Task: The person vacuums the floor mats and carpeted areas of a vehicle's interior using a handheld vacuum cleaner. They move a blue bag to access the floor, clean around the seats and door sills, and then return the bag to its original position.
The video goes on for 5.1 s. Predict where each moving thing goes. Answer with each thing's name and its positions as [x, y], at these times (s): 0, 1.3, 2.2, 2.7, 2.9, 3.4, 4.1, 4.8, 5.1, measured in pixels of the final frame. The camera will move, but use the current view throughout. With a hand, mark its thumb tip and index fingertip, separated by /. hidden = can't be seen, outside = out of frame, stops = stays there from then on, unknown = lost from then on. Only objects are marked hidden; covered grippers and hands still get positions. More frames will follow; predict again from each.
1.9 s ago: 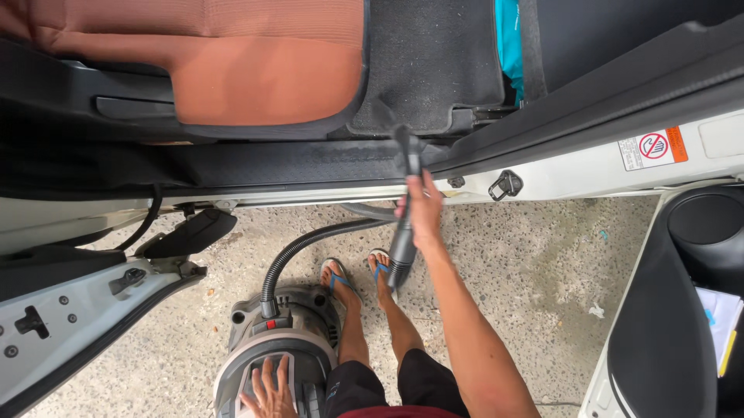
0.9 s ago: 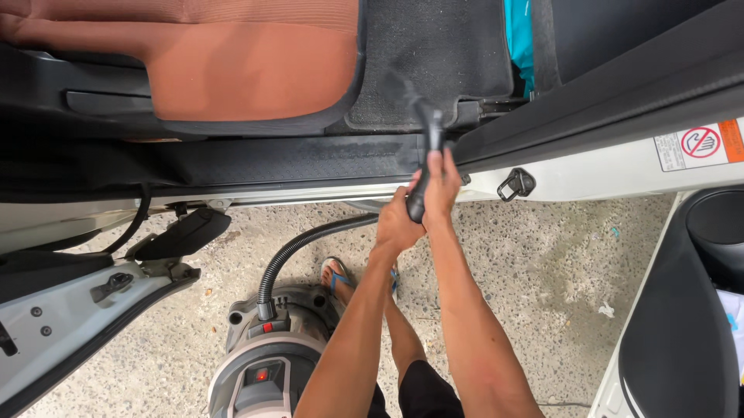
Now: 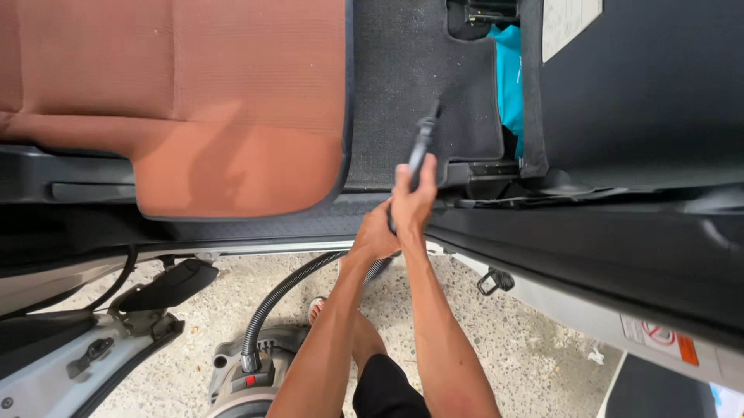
black vacuum hose with handle and nozzle: [417, 160] [439, 98] [446, 38] [404, 20] [450, 11] outside outside outside outside
left hand: [413, 242]/[401, 207] [433, 189]/[418, 173] [439, 129]/[420, 97] [428, 112]/[418, 100] [426, 105]/[416, 85] [433, 88]/[409, 67] [434, 29]/[417, 13] [429, 9]/outside [421, 10]/outside
right hand: [406, 173]/[431, 159] [438, 114]/[448, 105] [431, 53]/[444, 41] [396, 30]/[408, 10] [443, 27]/[460, 21] [434, 2]/outside outside outside outside

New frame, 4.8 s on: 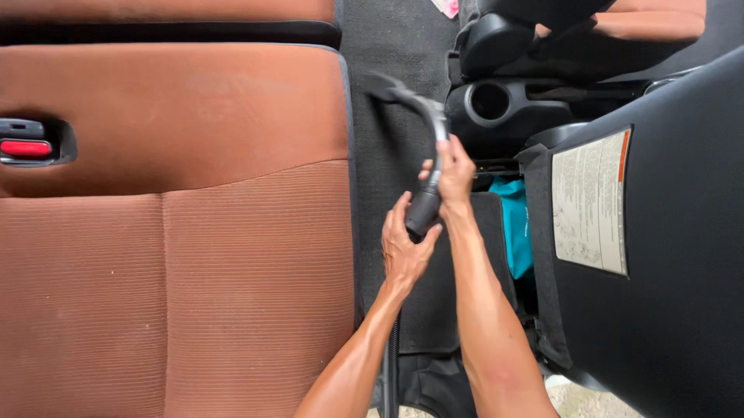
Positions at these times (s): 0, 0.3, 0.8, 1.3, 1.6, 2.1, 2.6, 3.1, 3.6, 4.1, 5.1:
black vacuum hose with handle and nozzle: [442, 139] [400, 129] [397, 144] [403, 145] [410, 158] [388, 133] [416, 118] [424, 193] [409, 192] [429, 193] [464, 206]
left hand: [439, 236]/[409, 199] [430, 229]/[397, 199] [436, 233]/[399, 208] [438, 251]/[415, 217] [437, 235]/[420, 218] [420, 219]/[380, 191] [440, 233]/[399, 197] [446, 267]/[437, 254] [447, 274]/[421, 259] [444, 270]/[427, 250] [462, 302]/[447, 275]
right hand: [441, 146]/[449, 135] [391, 148]/[406, 121] [387, 165]/[408, 135] [398, 172]/[412, 139] [398, 178]/[422, 148] [374, 147]/[401, 121] [406, 126]/[412, 114] [413, 212]/[434, 186] [400, 218]/[419, 189] [419, 209]/[441, 183] [458, 212]/[470, 197]

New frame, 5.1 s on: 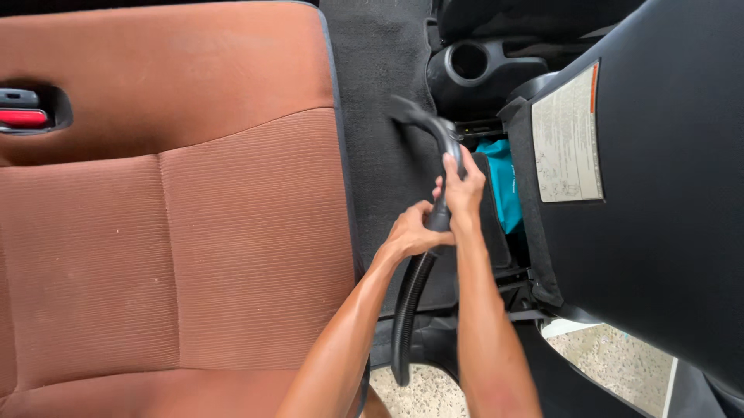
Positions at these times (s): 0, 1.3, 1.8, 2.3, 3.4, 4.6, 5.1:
black vacuum hose with handle and nozzle: [452, 157] [492, 278] [481, 360] [422, 344] [456, 317] [439, 264] [406, 235]
left hand: [456, 246]/[441, 226] [486, 372]/[461, 353] outside/[424, 413] outside [447, 391]/[436, 376] [434, 348]/[420, 332] [434, 319]/[414, 304]
right hand: [448, 164]/[458, 150] [480, 293]/[498, 277] [470, 377]/[491, 365] [422, 387]/[431, 357] [458, 319]/[443, 320] [443, 272]/[428, 270] [402, 241]/[399, 234]

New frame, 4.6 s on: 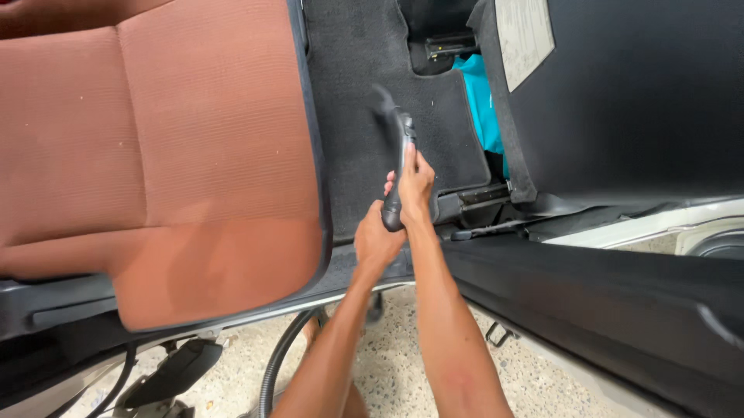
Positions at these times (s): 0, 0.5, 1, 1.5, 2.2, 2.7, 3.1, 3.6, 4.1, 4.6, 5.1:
black vacuum hose with handle and nozzle: [407, 149] [374, 124] [352, 112] [392, 182] [379, 272] [390, 262] [378, 281] [421, 312] [398, 318] [341, 327] [409, 295]
left hand: [407, 231]/[393, 221] [405, 205]/[388, 197] [383, 198]/[371, 192] [438, 264]/[414, 257] [430, 358]/[413, 345] [423, 343]/[402, 322] [423, 345]/[402, 329] [425, 393]/[410, 372] [419, 408]/[408, 396] [385, 410]/[361, 388] [429, 378]/[411, 348]
right hand: [411, 155]/[398, 160] [370, 129]/[368, 127] [347, 117]/[352, 113] [394, 186]/[390, 181] [381, 286]/[383, 278] [396, 264]/[389, 261] [373, 273]/[372, 268] [431, 316]/[422, 311] [409, 341]/[396, 343] [334, 352]/[340, 330] [399, 296]/[423, 281]

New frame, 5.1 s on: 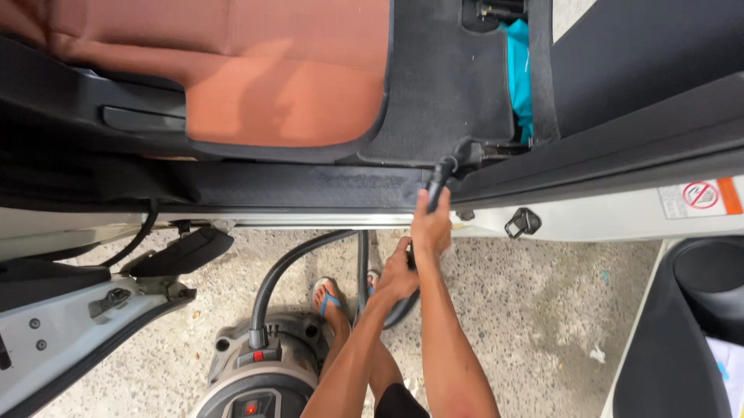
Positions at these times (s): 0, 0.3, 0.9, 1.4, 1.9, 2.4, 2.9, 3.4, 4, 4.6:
black vacuum hose with handle and nozzle: [431, 200] [419, 208] [442, 219] [370, 203] [381, 158] [444, 179] [425, 181] [421, 155] [434, 117] [475, 96]
left hand: [437, 275]/[422, 252] [434, 289]/[411, 265] [420, 294]/[413, 271] [372, 279]/[373, 264] [346, 226]/[355, 213] [386, 237]/[384, 224] [374, 234]/[378, 217] [391, 211]/[390, 192] [431, 178]/[419, 163] [437, 153]/[436, 135]
right hand: [423, 197]/[444, 194] [409, 215]/[429, 212] [448, 224]/[439, 225] [355, 221]/[386, 205] [347, 175]/[392, 159] [437, 186]/[445, 177] [419, 189]/[434, 187] [423, 159]/[433, 154] [428, 124]/[443, 112] [464, 101]/[480, 98]

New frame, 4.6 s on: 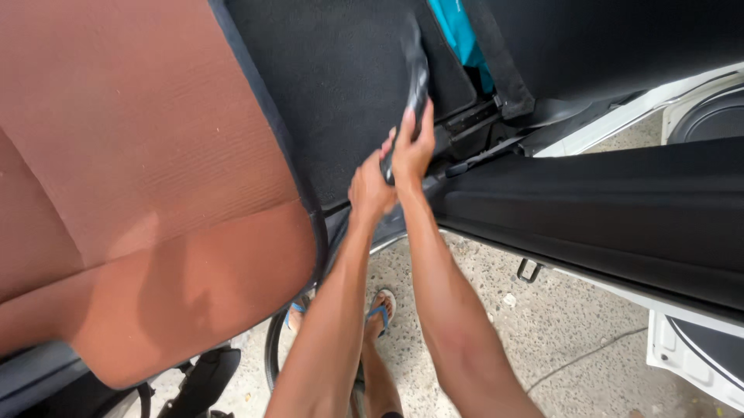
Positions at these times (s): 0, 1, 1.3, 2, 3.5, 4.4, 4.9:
black vacuum hose with handle and nozzle: [417, 102] [439, 154] [427, 175] [408, 216] [353, 312] [330, 347] [353, 274]
left hand: [403, 189]/[392, 164] [420, 233]/[403, 214] [404, 250]/[399, 205] [393, 267]/[380, 242] [335, 396]/[327, 371] outside/[314, 404] [427, 351]/[381, 332]
right hand: [407, 117]/[424, 101] [442, 167]/[452, 151] [421, 176]/[446, 173] [433, 202]/[443, 198] [364, 301]/[345, 310] [340, 318]/[330, 306] [362, 286]/[362, 256]

